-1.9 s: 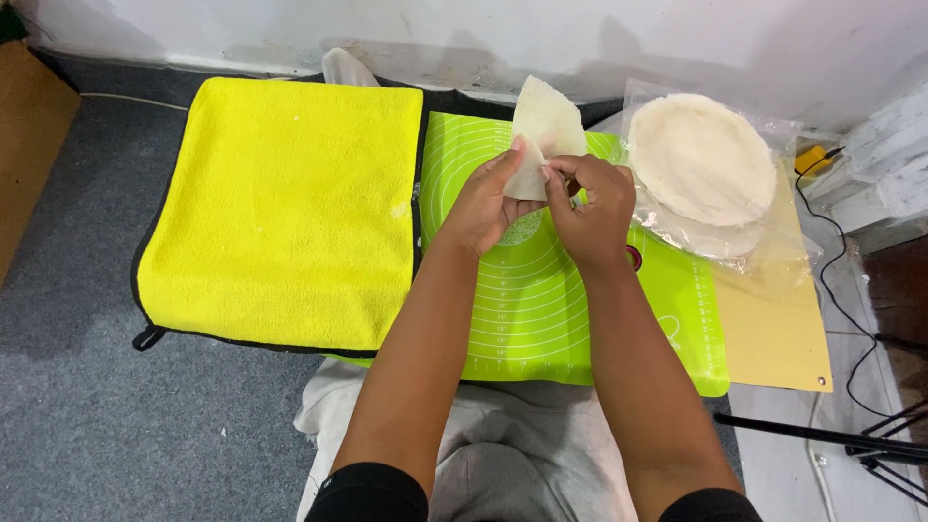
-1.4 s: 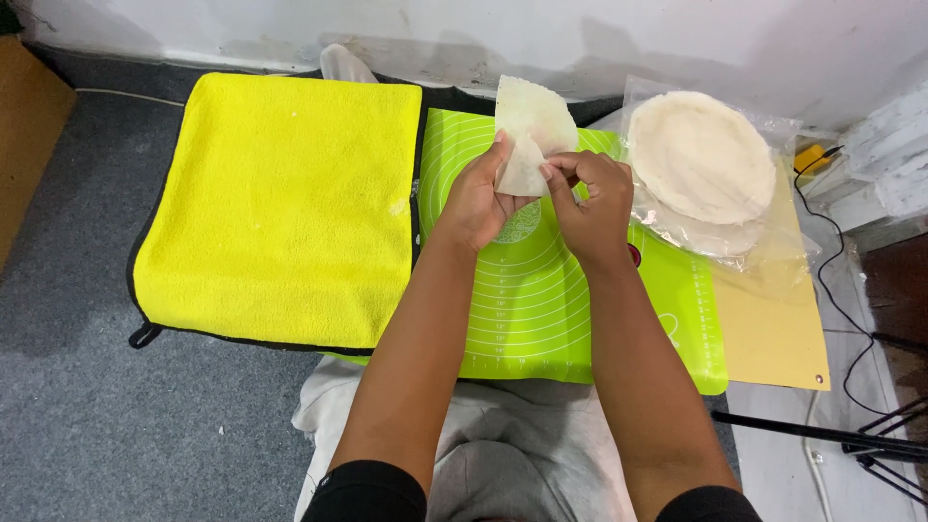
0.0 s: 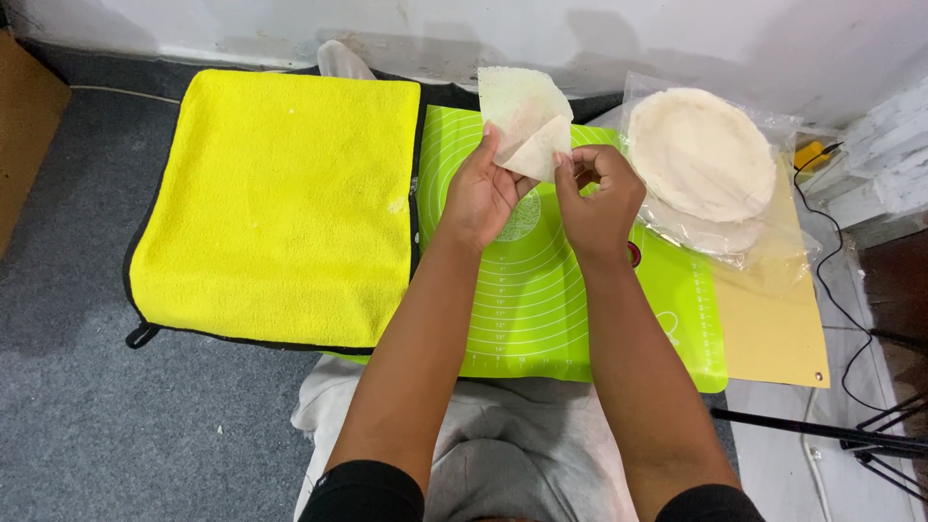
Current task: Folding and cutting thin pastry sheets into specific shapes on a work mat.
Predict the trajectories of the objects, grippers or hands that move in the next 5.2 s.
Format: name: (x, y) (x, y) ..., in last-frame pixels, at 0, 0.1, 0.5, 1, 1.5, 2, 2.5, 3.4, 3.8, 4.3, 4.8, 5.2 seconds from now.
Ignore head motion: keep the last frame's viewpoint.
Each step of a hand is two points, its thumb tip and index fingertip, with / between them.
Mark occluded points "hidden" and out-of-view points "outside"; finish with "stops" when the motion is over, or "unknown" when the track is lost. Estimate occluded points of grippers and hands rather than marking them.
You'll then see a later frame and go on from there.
thin folded pastry sheet: (526, 120) (525, 120) (525, 133) (556, 168) (558, 173) (546, 188) (535, 187) (526, 194) (530, 177) (539, 193) (545, 203) (544, 207)
left hand: (485, 128)/(519, 120) (483, 127)/(518, 119) (490, 132)/(513, 120) (563, 168)/(556, 151) (556, 159)/(549, 153) (551, 158)/(544, 160) (530, 144)/(529, 153) (526, 137)/(521, 135) (526, 147)/(520, 147) (548, 165)/(534, 171) (557, 166)/(543, 179) (556, 169)/(545, 175)
right hand: (565, 155)/(567, 155) (564, 153)/(569, 155) (566, 158)/(566, 154) (566, 165)/(569, 157) (588, 150)/(577, 147) (583, 149)/(573, 148) (570, 155)/(558, 152) (549, 167)/(542, 174) (565, 160)/(558, 161) (574, 151)/(565, 149) (594, 144)/(575, 155) (590, 146)/(572, 158)

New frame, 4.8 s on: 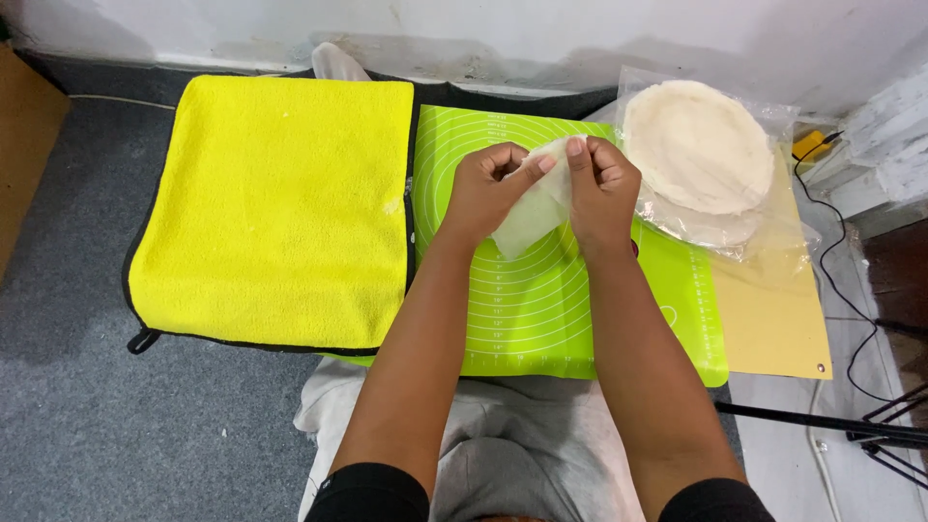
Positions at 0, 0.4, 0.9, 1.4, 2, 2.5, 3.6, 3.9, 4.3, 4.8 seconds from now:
thin folded pastry sheet: (536, 200) (536, 204) (518, 182) (507, 162) (496, 151) (489, 154) (473, 145) (474, 145) (490, 150) (498, 160)
black and pink scissors: (635, 248) (635, 248) (635, 248) (635, 248) (586, 226) (568, 207) (577, 167) (556, 193) (553, 189) (565, 184)
left hand: (547, 162)/(534, 176) (546, 166)/(536, 172) (512, 137)/(510, 143) (486, 124)/(488, 129) (462, 117)/(468, 123) (451, 116)/(462, 120) (429, 115)/(437, 123) (428, 113)/(437, 123) (451, 117)/(453, 124) (463, 123)/(467, 130)
right hand: (584, 139)/(565, 151) (580, 142)/(563, 154) (553, 155)/(546, 149) (588, 173)/(582, 180) (602, 253)/(611, 233) (580, 245)/(588, 216) (626, 190)/(548, 152) (617, 213)/(527, 161) (606, 207)/(528, 152) (625, 191)/(534, 140)

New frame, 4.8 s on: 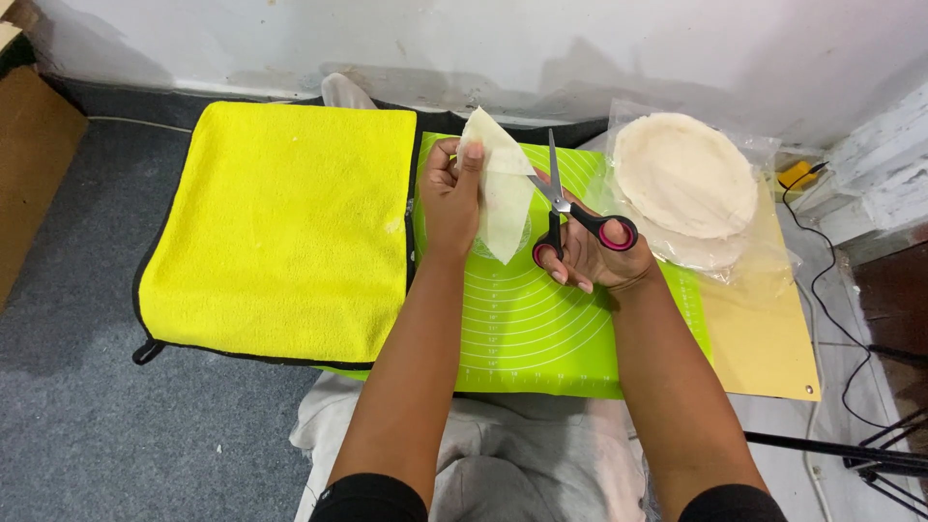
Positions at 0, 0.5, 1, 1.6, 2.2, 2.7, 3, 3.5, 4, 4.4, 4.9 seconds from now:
thin folded pastry sheet: (502, 184) (495, 180) (492, 180) (492, 180) (508, 189) (506, 189) (509, 191) (527, 201) (522, 201) (521, 201) (512, 202)
black and pink scissors: (566, 209) (556, 206) (549, 211) (544, 213) (558, 206) (548, 207) (555, 205) (568, 199) (560, 203) (558, 206) (562, 181)
left hand: (470, 150)/(472, 156) (461, 146)/(464, 151) (460, 144)/(463, 149) (458, 146)/(462, 150) (480, 153)/(483, 158) (478, 154)/(481, 157) (481, 154)/(483, 158) (506, 161)/(506, 165) (503, 162)/(503, 166) (503, 162)/(505, 166) (497, 162)/(489, 163)
right hand: (621, 217)/(536, 167) (597, 226)/(535, 170) (578, 237)/(536, 168) (570, 247)/(533, 174) (597, 224)/(539, 177) (574, 237)/(536, 175) (586, 228)/(536, 176) (599, 215)/(551, 164) (579, 231)/(546, 166) (579, 233)/(548, 170) (566, 206)/(565, 171)

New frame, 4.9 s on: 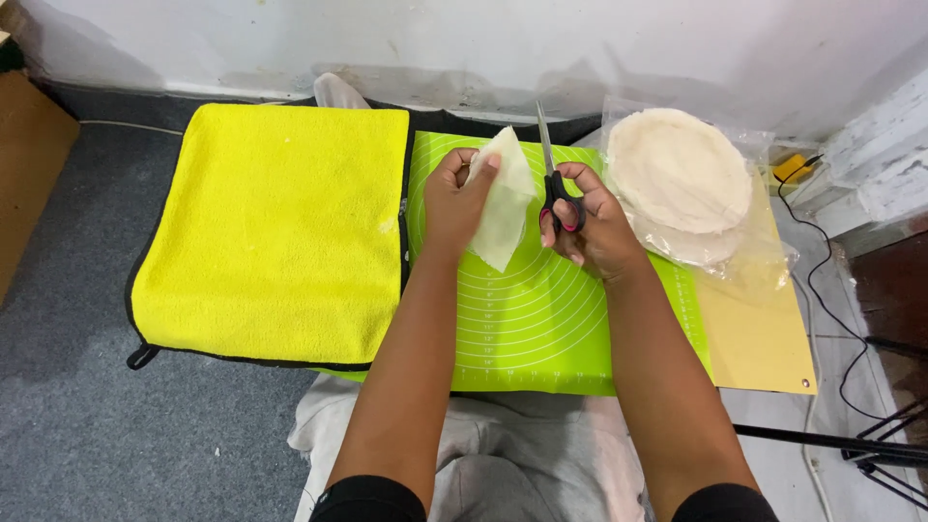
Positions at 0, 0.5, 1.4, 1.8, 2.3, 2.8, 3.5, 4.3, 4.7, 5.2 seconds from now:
thin folded pastry sheet: (505, 199) (453, 156) (471, 134) (527, 147) (531, 156) (524, 166) (500, 189) stops
black and pink scissors: (552, 177) (526, 186) (532, 236) stops
left hand: (489, 160)/(481, 160) (430, 142)/(419, 130) (452, 148)/(424, 124) (491, 150)/(482, 135) (513, 167)/(510, 152) (493, 164)/(499, 153) (467, 150)/(485, 146) (496, 151)/(495, 141) (493, 151)/(494, 151) (482, 145)/(491, 147)
right hand: (558, 202)/(557, 167) (533, 221)/(535, 183) (510, 170)/(518, 167) (565, 158)/(569, 154) (552, 166)/(561, 153) (538, 180)/(544, 160) (536, 191)/(515, 174) (516, 189)/(513, 177) (520, 187)/(522, 185) (521, 186)/(521, 192)

